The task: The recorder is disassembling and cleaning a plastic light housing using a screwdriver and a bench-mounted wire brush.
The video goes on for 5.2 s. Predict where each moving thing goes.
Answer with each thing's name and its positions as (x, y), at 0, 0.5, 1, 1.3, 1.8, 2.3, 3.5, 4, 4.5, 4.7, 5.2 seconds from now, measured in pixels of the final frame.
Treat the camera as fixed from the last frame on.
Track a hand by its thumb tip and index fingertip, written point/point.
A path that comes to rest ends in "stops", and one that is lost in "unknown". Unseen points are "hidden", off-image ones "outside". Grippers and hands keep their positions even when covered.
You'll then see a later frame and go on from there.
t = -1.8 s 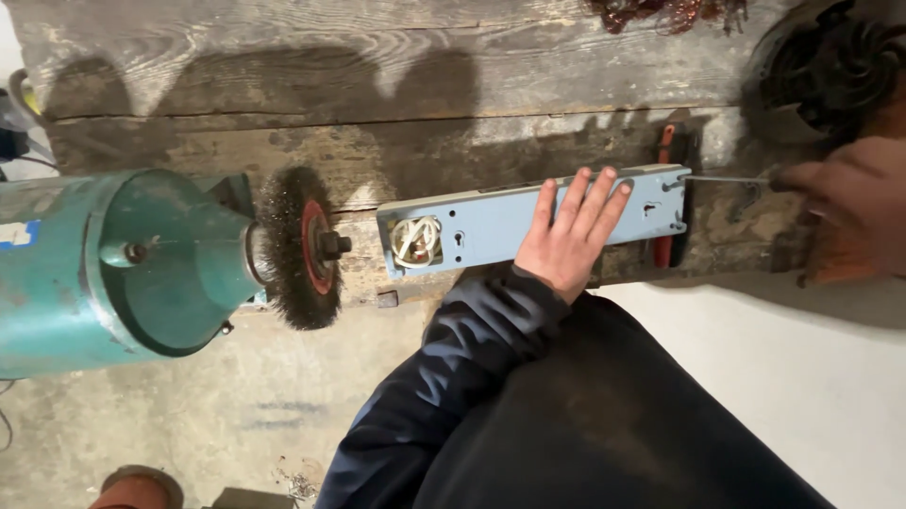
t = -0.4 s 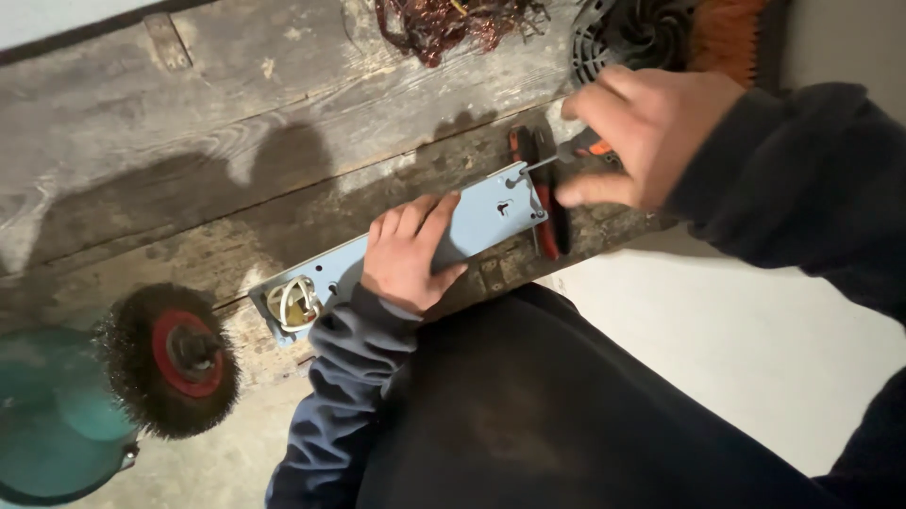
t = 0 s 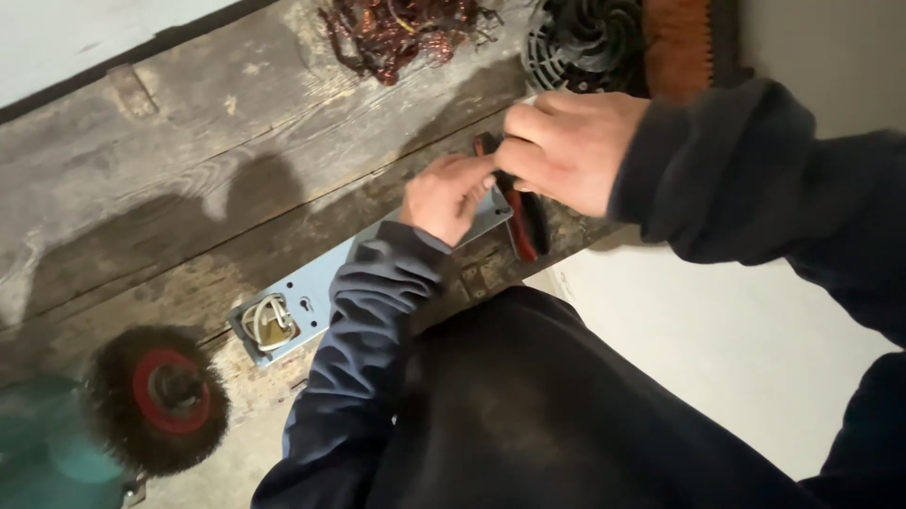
light blue plastic light housing: (371, 271) (373, 276) (374, 274) (372, 275) (375, 271) (378, 272) (399, 258) (406, 276) (389, 282) (384, 272) (391, 274)
black and orange screwdriver: hidden hidden hidden hidden hidden hidden (451, 126) (480, 151) hidden hidden hidden
left hand: (499, 188)/(502, 161) (488, 177)/(493, 162) (487, 178)/(495, 160) (494, 176)/(484, 174) (483, 183)/(484, 175) (501, 181)/(490, 166) (511, 154)/(491, 145) (522, 173)/(510, 160) (505, 182)/(495, 173) (492, 181)/(487, 178) (500, 186)/(493, 174)
right hand: (528, 189)/(515, 161) (540, 177)/(481, 161) (543, 171)/(513, 160) (530, 180)/(485, 135) (534, 193)/(523, 183) (526, 176)/(501, 152) unknown

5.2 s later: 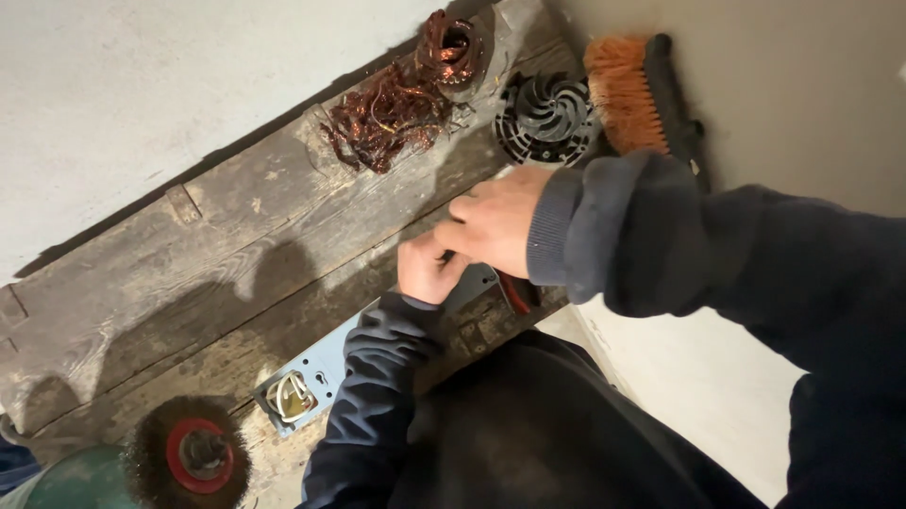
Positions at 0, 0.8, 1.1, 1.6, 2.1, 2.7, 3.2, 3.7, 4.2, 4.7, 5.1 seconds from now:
light blue plastic light housing: (377, 334) (378, 345) (364, 346) (364, 342) (367, 342) (368, 353) (372, 349) (378, 347) (398, 334) (380, 339) (392, 321)
black and orange screwdriver: hidden (479, 256) (414, 317) (411, 332) (560, 268) hidden hidden hidden (632, 259) (549, 285) (414, 325)
left hand: (471, 248)/(464, 238) (394, 365)/(346, 326) (363, 380)/(314, 339) (401, 363)/(378, 305) (407, 359)/(386, 305) (471, 309)/(456, 263) (469, 308)/(461, 264) (473, 309)/(471, 260) (467, 335)/(450, 261) (361, 398)/(318, 333) (377, 375)/(329, 320)
right hand: (469, 246)/(460, 227) (513, 270)/(479, 243) (430, 335)/(416, 300) (430, 345)/(426, 314) (571, 267)/(603, 246) (495, 269)/(470, 261) (480, 265)/(479, 256) (487, 264)/(490, 258) (616, 261)/(624, 254) (627, 246)/(627, 240) (485, 330)/(470, 333)

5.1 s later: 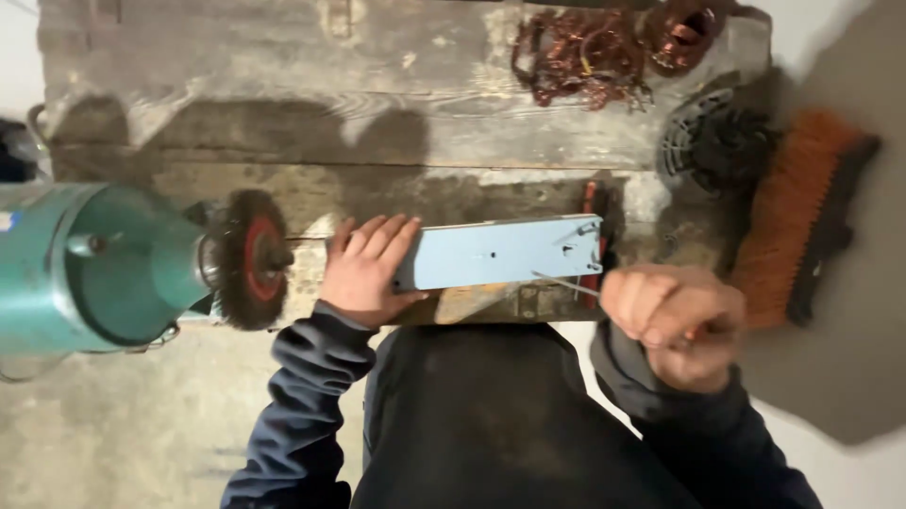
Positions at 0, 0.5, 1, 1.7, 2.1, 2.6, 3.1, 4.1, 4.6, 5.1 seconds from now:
light blue plastic light housing: (470, 256) (455, 251) (461, 252) (446, 251) (430, 242) (423, 244) (426, 246) (413, 253) (414, 257) (408, 252)
black and orange screwdriver: (592, 293) (511, 274) (524, 272) (478, 264) (505, 254) (476, 251) (501, 258) (484, 253) stops
left hand: (422, 297)/(411, 220) (413, 294)/(406, 222) (423, 287)/(414, 222) (411, 289)/(401, 221) (398, 282)/(391, 214) (394, 285)/(387, 216) (391, 288)/(381, 216) (392, 292)/(379, 223) (395, 290)/(380, 220) (386, 289)/(378, 217)
right hand: (709, 346)/(652, 332) (583, 348)/(551, 334) (578, 345)/(554, 338) (508, 307)/(506, 304) (504, 277)/(532, 271) (510, 266)/(494, 243) (530, 291)/(524, 273) (507, 273)/(512, 265) (513, 279)/(506, 257) (514, 280)/(498, 250)

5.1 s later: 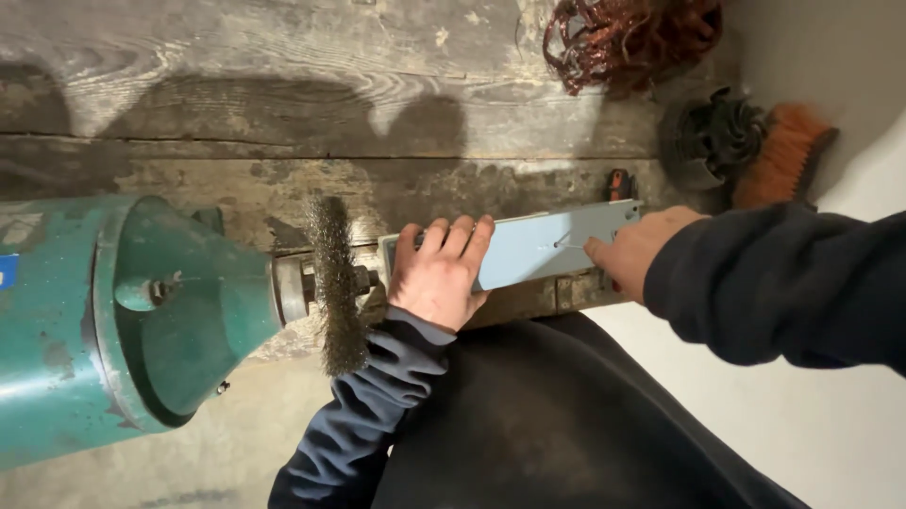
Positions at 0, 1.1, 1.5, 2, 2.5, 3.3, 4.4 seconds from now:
black and orange screwdriver: (583, 247) (623, 248) (605, 245) (612, 251) (613, 250) (628, 255) (618, 264)
left hand: (480, 291)/(483, 216) (573, 253)/(579, 247) (567, 255)/(580, 247) (579, 251)/(576, 244) (578, 252)/(572, 245) (578, 254)/(573, 246) (577, 258)/(575, 255)
right hand: (629, 268)/(591, 242) (626, 279)/(610, 246) (648, 253)/(602, 232) (659, 279)/(630, 238) (648, 279)/(625, 238) (653, 280)/(630, 249) (637, 287)/(647, 258)

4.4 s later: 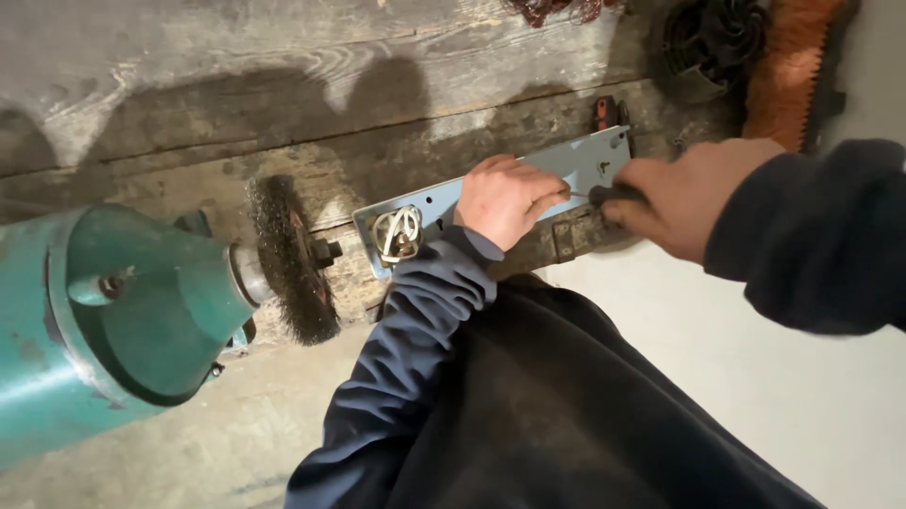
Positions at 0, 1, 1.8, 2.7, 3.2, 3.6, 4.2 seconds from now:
black and orange screwdriver: (603, 195) (594, 191) hidden hidden hidden hidden (578, 213)
left hand: (559, 196)/(557, 194) (559, 202)/(555, 194) (557, 206)/(552, 197) (546, 201)/(548, 191) (544, 206)/(535, 197) (552, 212)/(560, 198) (554, 213)/(557, 202)
right hand: (624, 215)/(636, 184) (610, 250)/(597, 175) (633, 222)/(631, 200) (626, 222)/(617, 201) (602, 233)/(609, 192) (624, 242)/(573, 213) (637, 257)/(601, 221)

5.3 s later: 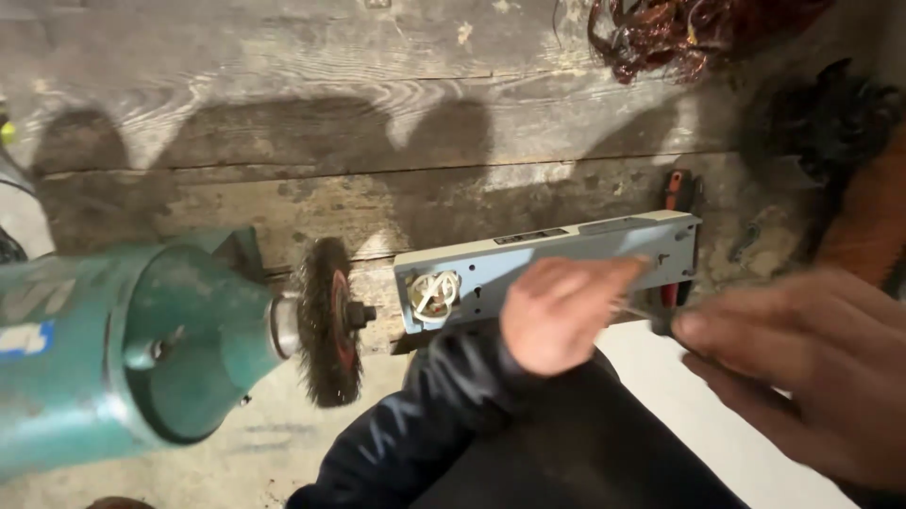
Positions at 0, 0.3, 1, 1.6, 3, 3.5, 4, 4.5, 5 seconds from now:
light blue plastic light housing: (545, 271) (595, 280) (597, 284) (593, 278) (603, 302) (615, 310) (609, 306) (608, 293) (609, 292)
black and orange screwdriver: (662, 322) (694, 325) (767, 331) (750, 319) (662, 296) (692, 294) (808, 308) (720, 292) (690, 325)
left hand: (602, 297)/(634, 260) (502, 306)/(538, 264) (618, 301)/(671, 273) (611, 294)/(654, 270) (643, 306)/(650, 289) (602, 316)/(621, 285) (604, 313)/(620, 283) (613, 330)/(640, 263) (622, 327)/(642, 260)
right hand: (701, 366)/(684, 321) (658, 372)/(637, 332) (772, 340)/(796, 294) (746, 332)/(764, 302) (663, 326)/(687, 304) (675, 311)/(671, 299) (761, 320)/(739, 312) (690, 300)/(674, 294) (671, 314)/(668, 311)

